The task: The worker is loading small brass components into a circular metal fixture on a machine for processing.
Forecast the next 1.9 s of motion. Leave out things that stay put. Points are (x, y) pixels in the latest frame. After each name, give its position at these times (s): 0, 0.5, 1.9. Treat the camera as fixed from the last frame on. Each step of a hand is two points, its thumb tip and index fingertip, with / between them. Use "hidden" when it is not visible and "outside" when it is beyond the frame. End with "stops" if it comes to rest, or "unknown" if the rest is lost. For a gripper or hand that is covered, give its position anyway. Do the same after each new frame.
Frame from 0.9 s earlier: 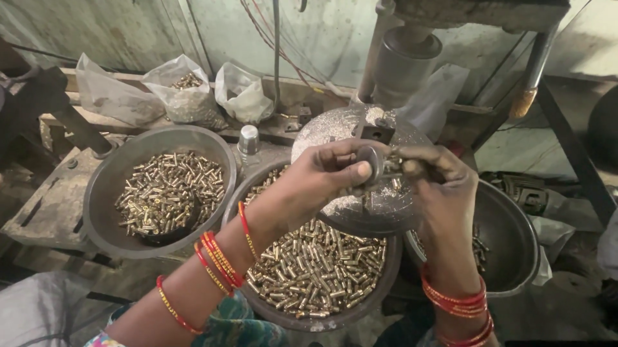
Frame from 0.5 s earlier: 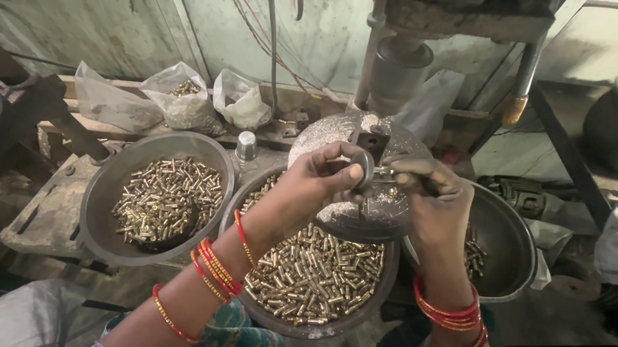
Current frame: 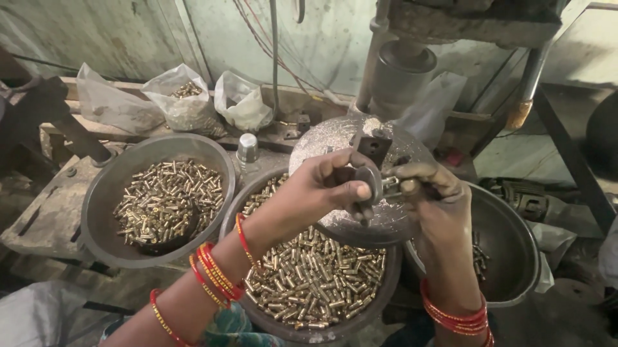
round metal fixture: (370, 185) (371, 181) (363, 160)
left hand: (368, 189)/(375, 181) (364, 174)/(378, 172) (346, 171)/(362, 120)
right hand: (401, 182)/(401, 172) (409, 185)/(405, 166) (517, 40)/(514, 35)

